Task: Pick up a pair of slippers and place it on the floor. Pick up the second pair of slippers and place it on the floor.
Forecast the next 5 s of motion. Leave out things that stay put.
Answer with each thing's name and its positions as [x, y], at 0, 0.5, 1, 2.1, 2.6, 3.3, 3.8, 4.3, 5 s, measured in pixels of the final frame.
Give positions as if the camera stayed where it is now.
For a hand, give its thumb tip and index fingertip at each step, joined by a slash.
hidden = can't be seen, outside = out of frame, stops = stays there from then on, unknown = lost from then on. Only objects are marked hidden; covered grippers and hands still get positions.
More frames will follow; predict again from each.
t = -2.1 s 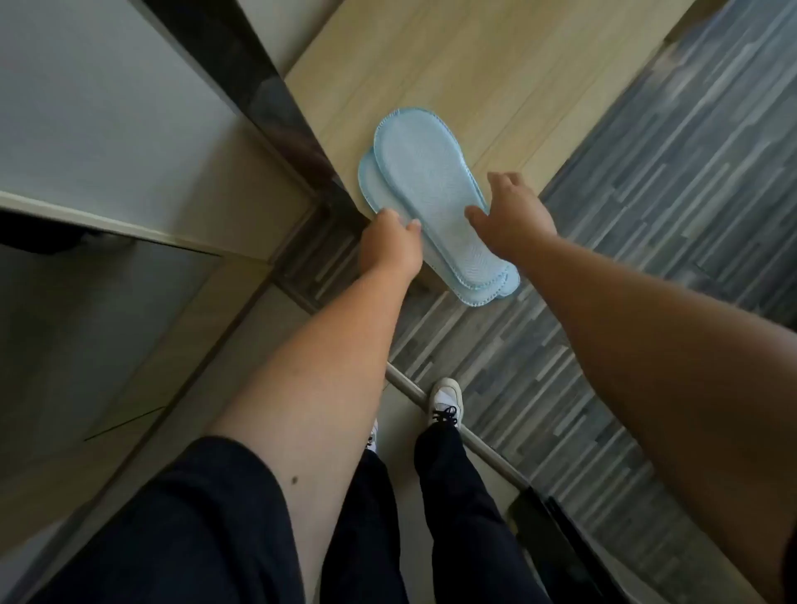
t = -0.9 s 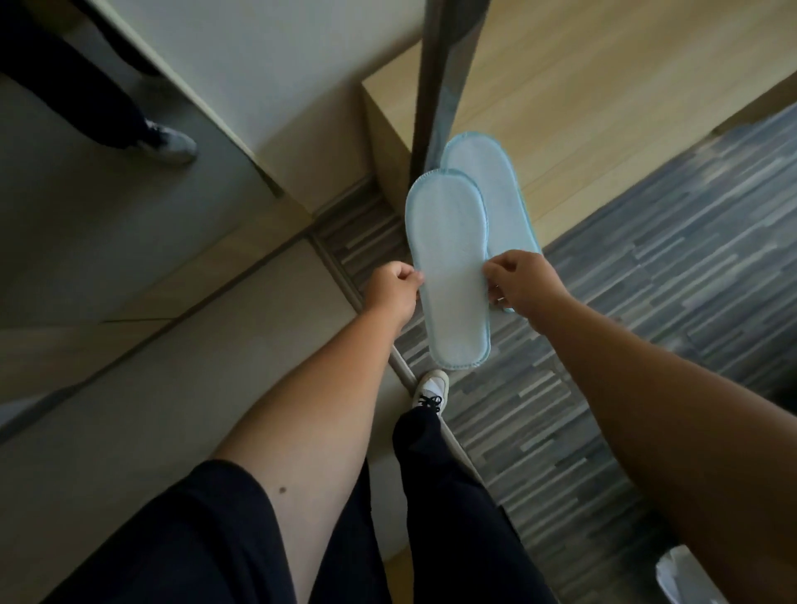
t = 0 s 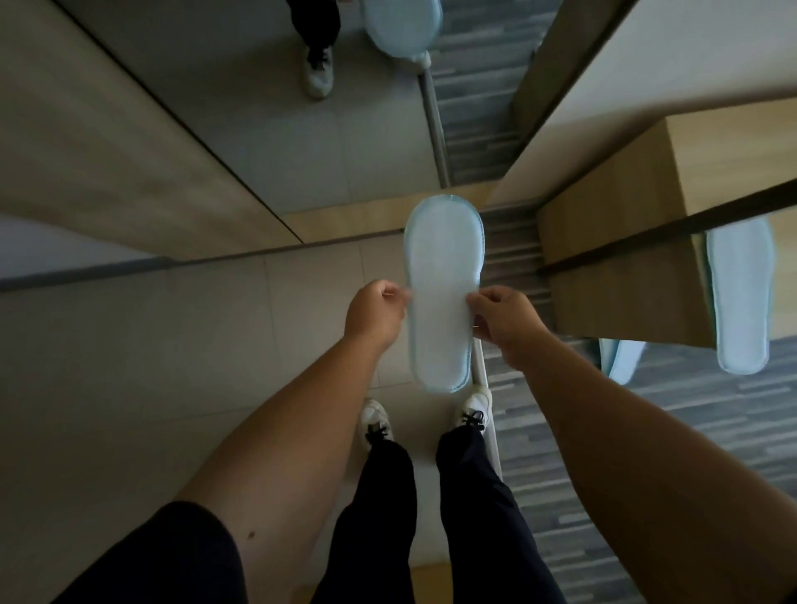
blue slipper with white sole: [442, 293] [455, 265] [448, 290] [440, 272] [440, 272] [440, 265] stops
left hand: [408, 288]/[404, 294] [452, 276]/[458, 275] [425, 278]/[434, 281] [423, 263]/[423, 266] [423, 263]/[423, 267] [427, 304]/[418, 295] [463, 316]/[456, 283] [570, 301]/[567, 258] [703, 289]/[687, 292]
right hand: [468, 298]/[466, 303] [459, 294]/[461, 292] [466, 282]/[460, 284] [454, 262]/[457, 266] [454, 262]/[461, 267] [461, 283]/[473, 279] [494, 319]/[509, 303] [605, 308]/[622, 292] [742, 290]/[760, 286]

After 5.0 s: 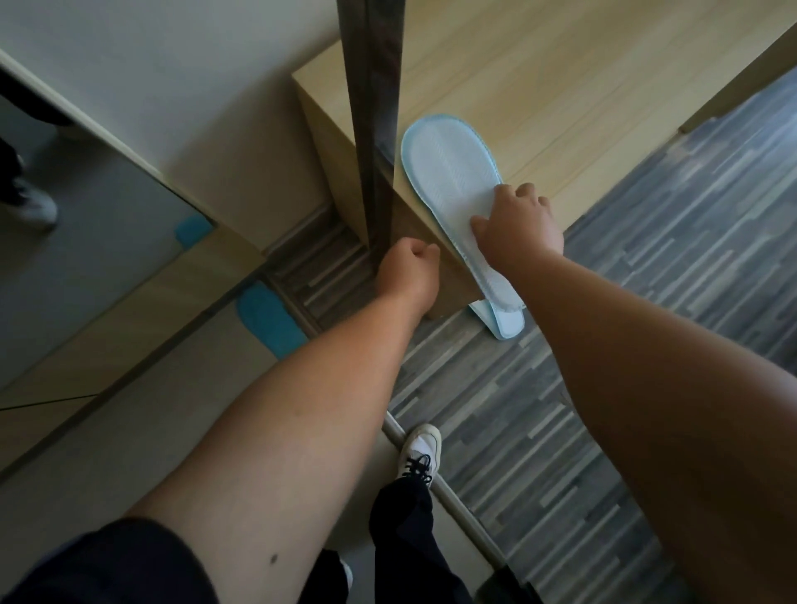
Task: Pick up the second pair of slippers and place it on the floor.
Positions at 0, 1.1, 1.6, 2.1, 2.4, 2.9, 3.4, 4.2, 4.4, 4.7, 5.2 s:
blue slipper with white sole: [461, 205] [349, 344] [121, 449] [91, 471] [165, 424] [206, 407] [217, 382] [226, 376] stops
left hand: [432, 242]/[430, 249] [317, 343]/[319, 357] [72, 458]/[91, 460] [76, 475]/[101, 474] [121, 438]/[138, 448] [176, 415]/[183, 417] [193, 388]/[196, 391] [198, 382]/[201, 384] [195, 383]/[199, 385] [190, 413]/[192, 420] [176, 444]/[159, 420]
right hand: [479, 216]/[501, 198] [377, 332]/[377, 337] [136, 436]/[141, 444] [89, 488]/[95, 486] [187, 402]/[204, 389] [215, 391]/[223, 394] [225, 367]/[228, 373] [233, 360]/[240, 363] [234, 359]/[239, 363] [242, 377]/[260, 370] [222, 425]/[239, 390]

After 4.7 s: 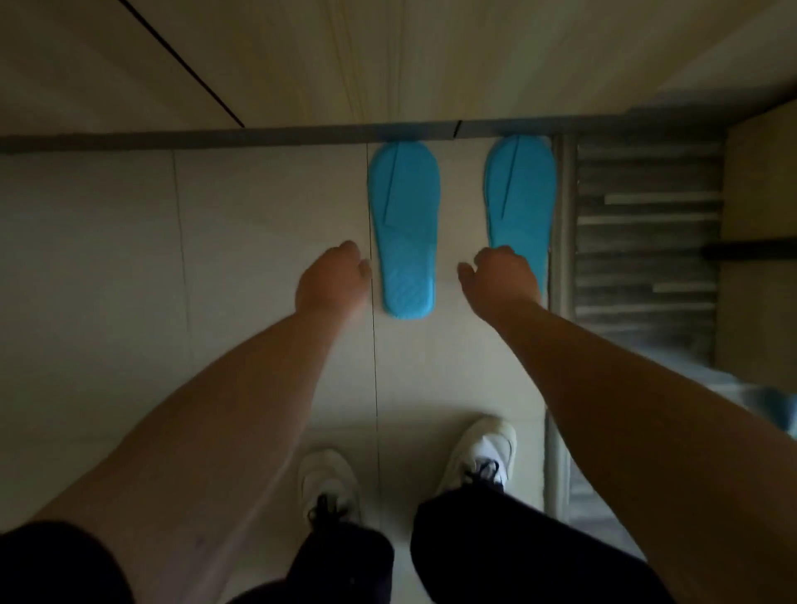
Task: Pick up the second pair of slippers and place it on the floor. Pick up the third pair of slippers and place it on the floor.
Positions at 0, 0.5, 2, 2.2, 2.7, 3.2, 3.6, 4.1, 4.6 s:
left hand: [362, 257]/[351, 266] [459, 348]/[438, 266] outside outside outside outside outside outside outside
right hand: [465, 262]/[482, 268] [531, 363]/[583, 316] outside outside outside outside outside outside outside

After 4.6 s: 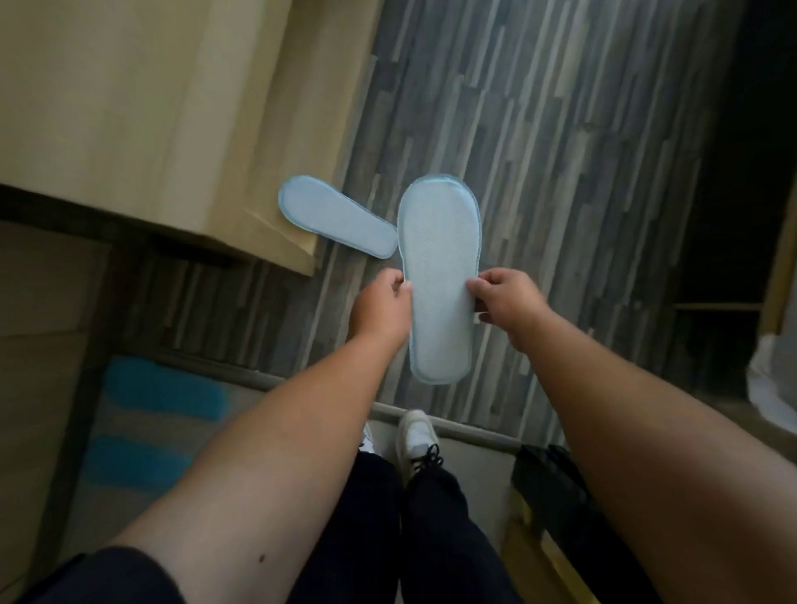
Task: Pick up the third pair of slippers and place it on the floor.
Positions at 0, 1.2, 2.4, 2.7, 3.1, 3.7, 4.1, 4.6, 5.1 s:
blue slipper with white sole: [440, 278] outside outside outside outside outside outside outside outside
left hand: [409, 284]/[411, 286] outside outside outside outside outside outside outside outside
right hand: [469, 281]/[466, 290] outside outside outside outside outside outside outside outside

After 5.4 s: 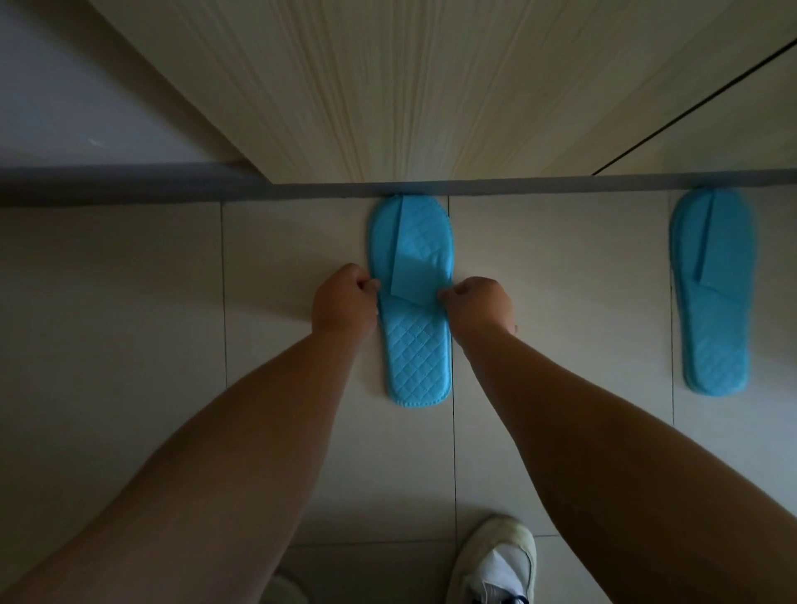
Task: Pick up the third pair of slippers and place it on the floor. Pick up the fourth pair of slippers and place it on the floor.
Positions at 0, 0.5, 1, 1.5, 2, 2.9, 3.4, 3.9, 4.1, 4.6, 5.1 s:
blue slipper with white sole: [413, 299] [411, 299] [415, 279] stops
left hand: [376, 280]/[372, 288] [371, 283]/[372, 289] [371, 357]/[352, 355] [445, 592]/[438, 413] outside outside outside outside outside outside outside
right hand: [445, 288]/[446, 303] [447, 288]/[447, 302] [471, 329]/[484, 341] outside/[667, 503] outside outside outside outside outside outside outside

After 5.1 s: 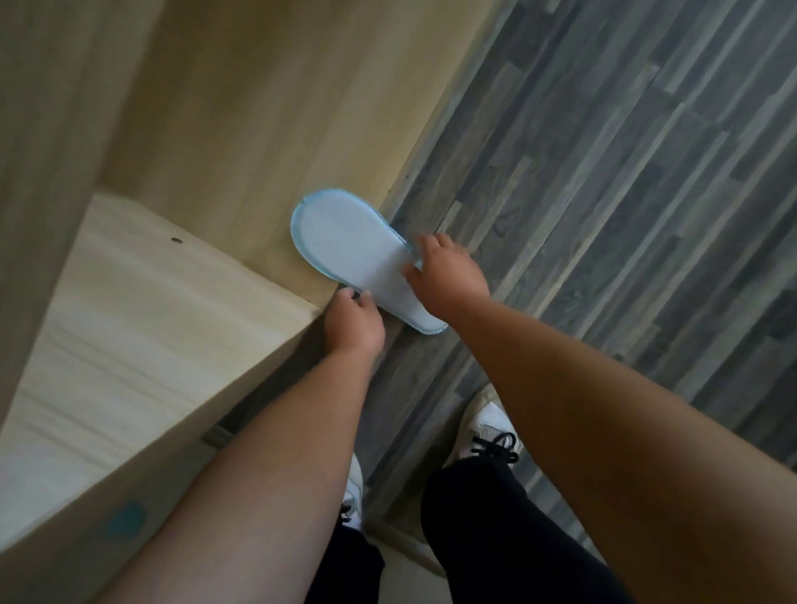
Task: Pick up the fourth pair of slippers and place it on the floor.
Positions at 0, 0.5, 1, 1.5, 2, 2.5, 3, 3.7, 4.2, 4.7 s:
blue slipper with white sole: [367, 258] [449, 299] [530, 487] [444, 590] outside outside outside outside outside outside
left hand: [362, 289]/[356, 292] [408, 297]/[411, 307] [482, 445]/[475, 446] [396, 552]/[392, 561] outside outside outside outside outside outside
right hand: [407, 261]/[418, 238] [485, 298]/[493, 303] [569, 493]/[591, 523] [489, 590]/[499, 595] outside outside outside outside outside outside

